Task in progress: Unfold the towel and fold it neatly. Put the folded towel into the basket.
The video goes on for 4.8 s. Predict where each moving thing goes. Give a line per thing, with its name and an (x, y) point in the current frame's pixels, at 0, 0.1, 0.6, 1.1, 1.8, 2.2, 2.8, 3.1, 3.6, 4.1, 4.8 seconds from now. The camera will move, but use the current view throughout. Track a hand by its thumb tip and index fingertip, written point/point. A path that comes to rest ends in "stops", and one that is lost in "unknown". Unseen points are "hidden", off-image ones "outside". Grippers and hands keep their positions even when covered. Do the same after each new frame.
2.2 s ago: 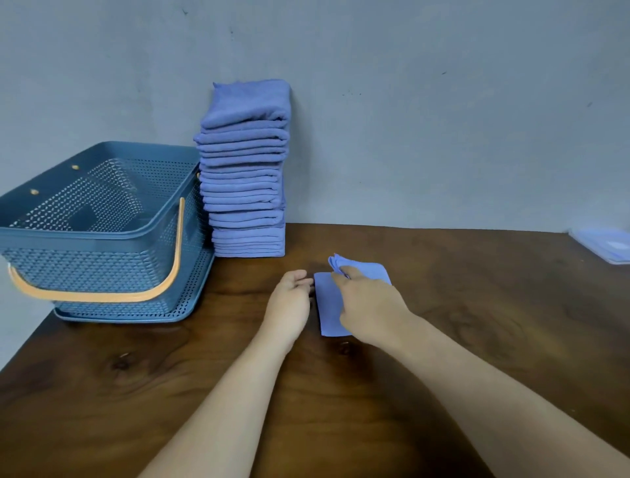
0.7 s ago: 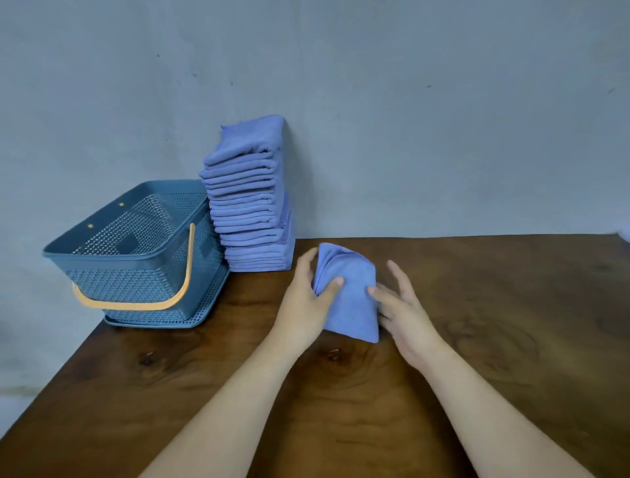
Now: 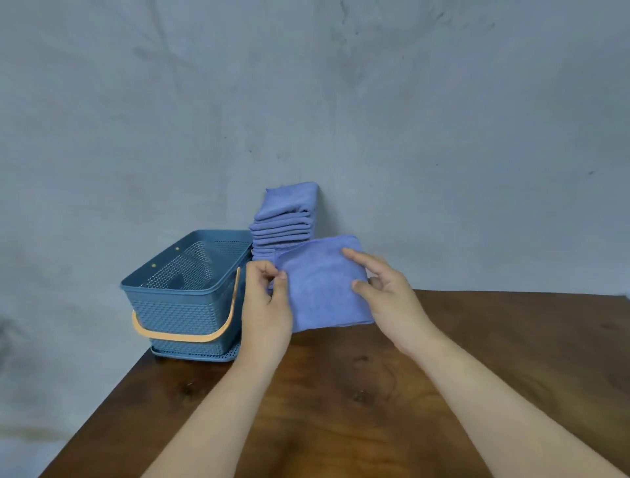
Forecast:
folded purple towel: (323, 283) (316, 268) (282, 180) (292, 196) (287, 198) (287, 198) (287, 198) (287, 198) (287, 198) (287, 198) (287, 204)
blue basket with orange handles: (189, 288) (189, 288) (189, 288) (189, 288) (189, 288) (188, 289) (218, 340) (247, 354) (330, 399) (366, 427) (366, 427)
blue perforated basket lid: (202, 355) (202, 355) (202, 355) (202, 355) (202, 355) (202, 355) (242, 422) (250, 453) outside hidden hidden
left hand: (281, 275)/(280, 277) (277, 269)/(283, 266) (257, 172)/(262, 159) (271, 193)/(278, 188) (194, 211)/(198, 215) (154, 257)/(155, 250) (119, 287)/(118, 318) (159, 277)/(161, 287) (246, 304)/(244, 314) (242, 218)/(243, 232) (277, 202)/(272, 218)
right hand: (355, 284)/(342, 252) (347, 270)/(333, 238) (303, 177)/(296, 165) (312, 192)/(308, 192) (279, 184)/(272, 182) (227, 266)/(236, 275) (267, 308)/(251, 302) (299, 304)/(265, 292) (365, 325)/(329, 315) (322, 212)/(326, 227) (287, 198)/(294, 218)

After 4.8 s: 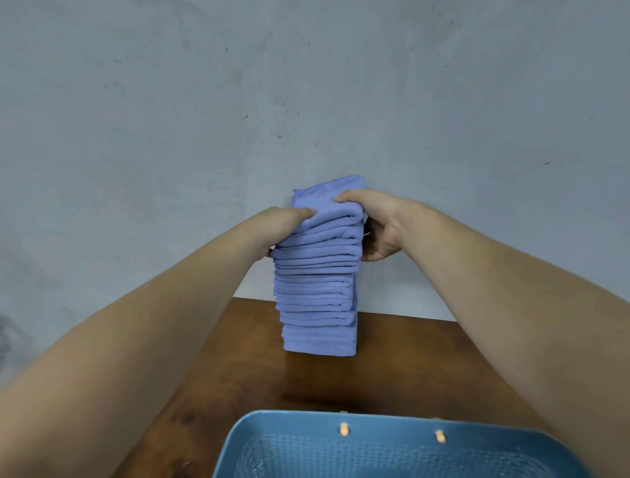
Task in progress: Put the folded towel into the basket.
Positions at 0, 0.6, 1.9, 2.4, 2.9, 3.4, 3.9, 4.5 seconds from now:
folded purple towel: (325, 209) (327, 173) (335, 466) outside outside stops
bunch of folded purple towels: hidden (319, 266) (319, 266) (319, 266) (319, 266) (319, 266) (318, 257) (313, 253)
left hand: (314, 208)/(305, 228) (290, 149)/(309, 161) outside/(305, 420) (335, 456)/(335, 420) (324, 422)/(335, 417) (297, 269)/(301, 281) (305, 236)/(295, 257) (300, 243)/(297, 263)
right hand: (330, 204)/(335, 230) (350, 167)/(341, 159) outside outside outside (358, 274)/(362, 316) (338, 239)/(351, 274) (313, 238)/(326, 254)

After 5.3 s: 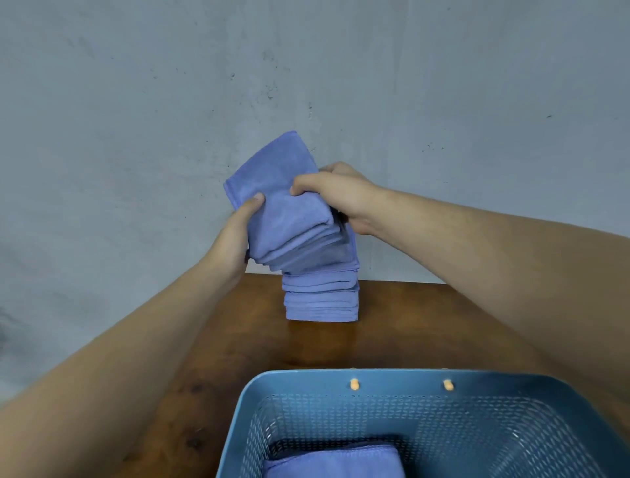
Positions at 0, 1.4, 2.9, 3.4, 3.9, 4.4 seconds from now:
bunch of folded purple towels: (285, 204) outside outside outside outside outside
left hand: (264, 196)/(283, 206) outside/(500, 470) outside outside outside/(383, 455) outside/(384, 445)
right hand: (291, 194)/(306, 194) outside unknown

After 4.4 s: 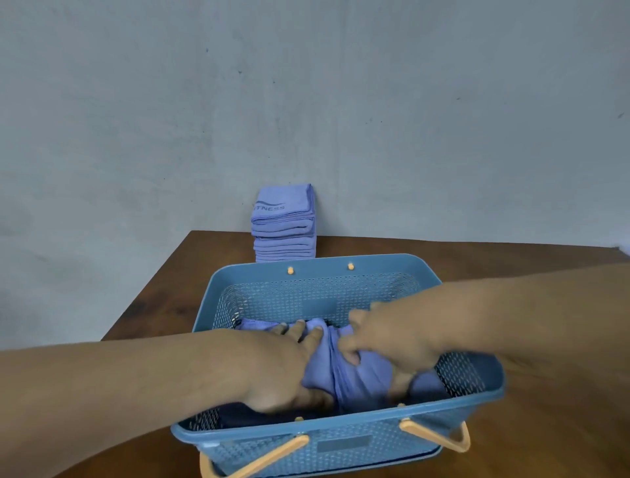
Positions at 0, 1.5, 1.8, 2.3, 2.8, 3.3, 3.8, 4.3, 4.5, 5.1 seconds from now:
bunch of folded purple towels: (369, 375) hidden (386, 347) stops
bunch of folded purple towels with logo: (283, 209) (284, 212) (282, 204) (263, 133) (294, 263) (277, 340) (271, 339) stops
left hand: (334, 397)/(321, 321) (276, 197)/(265, 214) (270, 191)/(265, 208) (238, 107)/(251, 127) (266, 227)/(272, 247) (259, 299)/(262, 294) (268, 298)/(267, 282) (273, 216)/(264, 220) (282, 218)/(268, 234) (287, 215)/(285, 236)
right hand: (392, 399)/(360, 359) (286, 202)/(304, 211) (279, 193)/(288, 196) (268, 114)/(283, 111) (305, 229)/(298, 262) (283, 312)/(287, 340) (306, 260)/(333, 273) (308, 215)/(321, 226) (299, 220)/(318, 236) (286, 229)/(292, 232)

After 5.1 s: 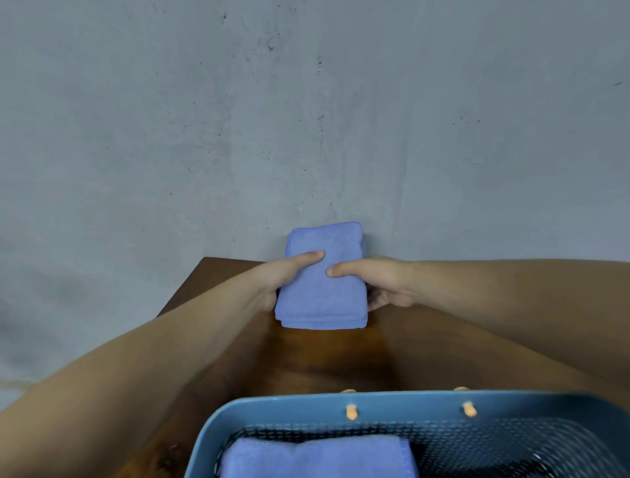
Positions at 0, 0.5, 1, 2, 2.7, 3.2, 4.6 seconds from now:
bunch of folded purple towels: (323, 276) (413, 179) hidden hidden outside outside (589, 318)
left hand: (329, 255)/(323, 280) (385, 141)/(391, 158) unknown
right hand: (327, 275)/(334, 274) (410, 187)/(412, 142) unknown

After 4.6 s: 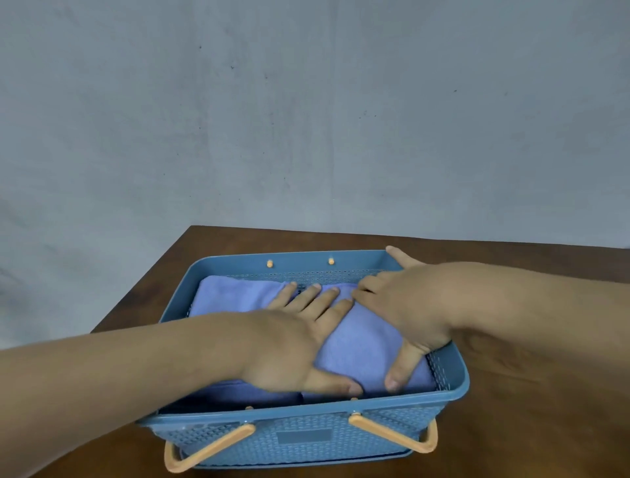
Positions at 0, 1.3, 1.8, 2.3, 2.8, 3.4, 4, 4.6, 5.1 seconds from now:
blue basket with orange handles: (305, 370) (331, 217) (337, 231) (342, 224) stops
blue perforated basket lid: (305, 463) (305, 463) (305, 463) (305, 463) (299, 339) (342, 105) (337, 195) (335, 209) (332, 212)
left hand: (356, 385)/(351, 293) (246, 153)/(275, 167) (271, 196)/(288, 208) (205, 318)/(208, 337) (184, 228)/(196, 255) (254, 81)/(264, 91) (228, 197)/(238, 204) (301, 187)/(284, 179) (294, 194)/(283, 181)
right hand: (385, 380)/(355, 296) (416, 153)/(388, 175) (399, 197)/(387, 216) (427, 276)/(410, 321) (443, 205)/(417, 255) (440, 75)/(418, 111) (436, 178)/(418, 184) (364, 185)/(371, 179) (361, 202)/(372, 185)

